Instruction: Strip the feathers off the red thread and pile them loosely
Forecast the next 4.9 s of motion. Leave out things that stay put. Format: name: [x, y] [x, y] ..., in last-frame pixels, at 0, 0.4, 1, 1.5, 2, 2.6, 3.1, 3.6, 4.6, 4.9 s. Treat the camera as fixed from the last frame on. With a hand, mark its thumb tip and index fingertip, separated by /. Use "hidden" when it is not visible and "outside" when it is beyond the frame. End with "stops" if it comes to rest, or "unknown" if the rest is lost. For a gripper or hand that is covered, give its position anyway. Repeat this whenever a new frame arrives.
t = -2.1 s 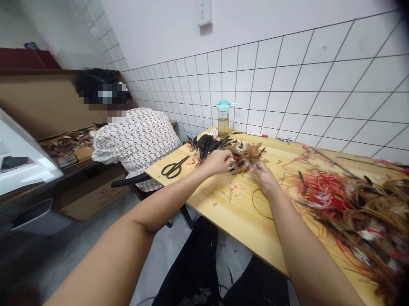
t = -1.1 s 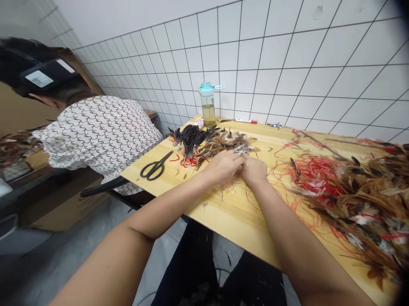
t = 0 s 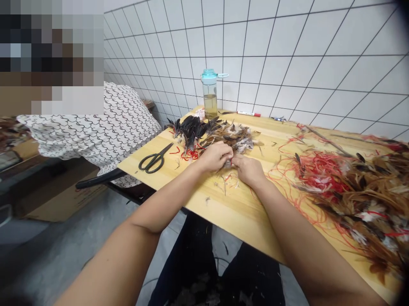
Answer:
brown feather bundle with red thread: [230, 148] [235, 144] [239, 143] [237, 144] [236, 146] [237, 145] stops
left hand: [230, 155]/[230, 159] [231, 153]/[230, 158] [235, 157]/[236, 162] [234, 153]/[232, 157] [233, 152]/[232, 156] [232, 153]/[231, 156] [232, 152]/[230, 155] [236, 160]/[237, 154] stops
right hand: [236, 164]/[233, 168] [233, 157]/[235, 160] [234, 159]/[241, 159] [231, 159]/[236, 158] [229, 161]/[232, 162] [230, 160]/[234, 162] [229, 160]/[233, 159] stops

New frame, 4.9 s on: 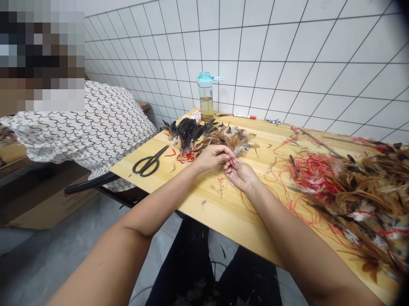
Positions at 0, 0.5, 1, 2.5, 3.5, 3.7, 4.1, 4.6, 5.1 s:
brown feather bundle with red thread: [233, 145] [234, 147] [234, 147] [229, 151] [227, 154] [227, 154] [229, 154] [231, 153] [233, 155]
left hand: [233, 158]/[233, 158] [234, 158]/[231, 156] [228, 156]/[233, 154] [227, 156]/[228, 157] [216, 160]/[217, 160] [221, 158]/[219, 158] [227, 157]/[220, 158] [230, 157]/[225, 158] [234, 159]/[227, 160]
right hand: [227, 160]/[231, 159] [227, 159]/[231, 158] [228, 158]/[231, 158] [231, 157]/[232, 157] [233, 165]/[229, 167] [232, 166]/[228, 166] [228, 167]/[231, 166] [235, 164]/[232, 168] [240, 164]/[237, 167]

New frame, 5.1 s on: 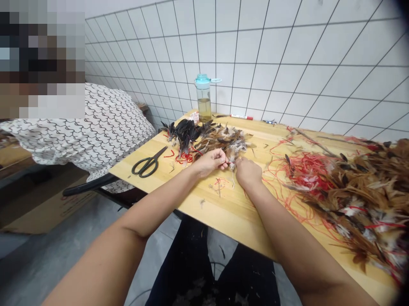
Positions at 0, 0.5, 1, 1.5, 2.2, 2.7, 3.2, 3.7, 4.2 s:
brown feather bundle with red thread: [231, 155] [231, 152] [230, 147] [261, 125] outside outside hidden hidden hidden
left hand: [231, 158]/[224, 159] [234, 156]/[230, 161] [230, 157]/[225, 156] [223, 152]/[223, 150] [225, 164]/[223, 160] [213, 163]/[213, 158] [183, 166]/[184, 163] [198, 141]/[200, 141] [222, 141]/[222, 137]
right hand: [237, 163]/[235, 166] [237, 160]/[235, 163] [228, 161]/[228, 163] [256, 145]/[255, 152] outside outside [271, 209]/[267, 212] [242, 173]/[240, 177] [247, 167]/[251, 181]

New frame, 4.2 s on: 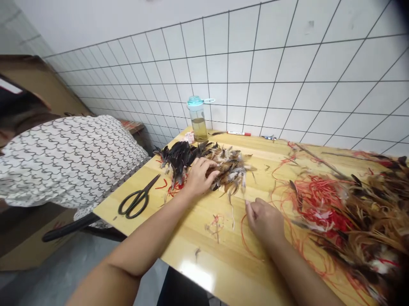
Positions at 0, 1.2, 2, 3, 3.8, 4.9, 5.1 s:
small bunch of brown feathers: hidden hidden hidden [263, 173] [273, 177] [263, 182] [263, 179]
left hand: [217, 170]/[216, 165] [182, 182]/[185, 179] [236, 150]/[235, 152] [272, 178]/[260, 177] [248, 164]/[248, 166] [268, 193]/[259, 190] [266, 192]/[258, 187]
right hand: [247, 202]/[252, 216] [255, 199]/[254, 192] [253, 202]/[248, 196] [259, 193]/[258, 185] [271, 188]/[262, 190] [261, 191]/[263, 202] [261, 190]/[260, 199]

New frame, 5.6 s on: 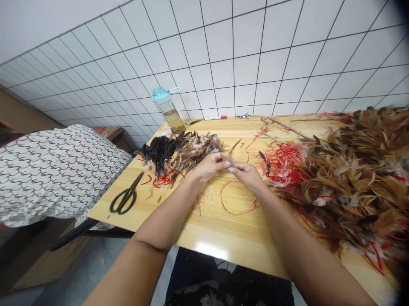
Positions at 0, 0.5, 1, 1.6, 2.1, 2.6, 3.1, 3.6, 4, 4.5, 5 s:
small bunch of brown feathers: [233, 155] [239, 154] [232, 158] [236, 156] [248, 151] [244, 152] [243, 152] [231, 155] [232, 158] [240, 154] [241, 153]
left hand: [232, 165]/[228, 164] [223, 153]/[222, 152] [237, 163]/[230, 165] [228, 155]/[227, 154] [229, 154]/[230, 157] [220, 153]/[224, 151] [222, 157]/[224, 158] [224, 166]/[224, 166] [224, 157]/[226, 154] [221, 158]/[223, 160] [231, 157]/[225, 157]
right hand: [228, 168]/[229, 172] [234, 162]/[233, 168] [231, 166]/[230, 171] [234, 162]/[234, 168] [244, 156]/[239, 161] [242, 159]/[237, 163] [240, 160]/[235, 164] [234, 166]/[231, 170] [234, 166]/[232, 171] [238, 163]/[235, 167] [238, 162]/[236, 167]

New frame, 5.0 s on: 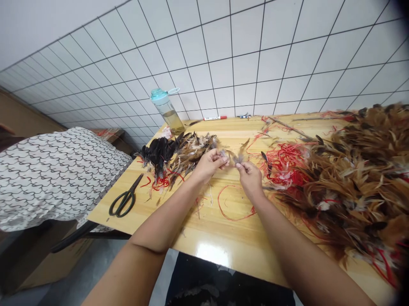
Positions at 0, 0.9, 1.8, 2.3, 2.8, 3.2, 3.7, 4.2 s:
left hand: [230, 159]/[224, 159] [234, 166]/[231, 165] [214, 151]/[216, 149] [225, 147]/[225, 146] [231, 158]/[233, 161] [232, 161]/[232, 164] [228, 154]/[232, 152] [233, 162]/[237, 162]

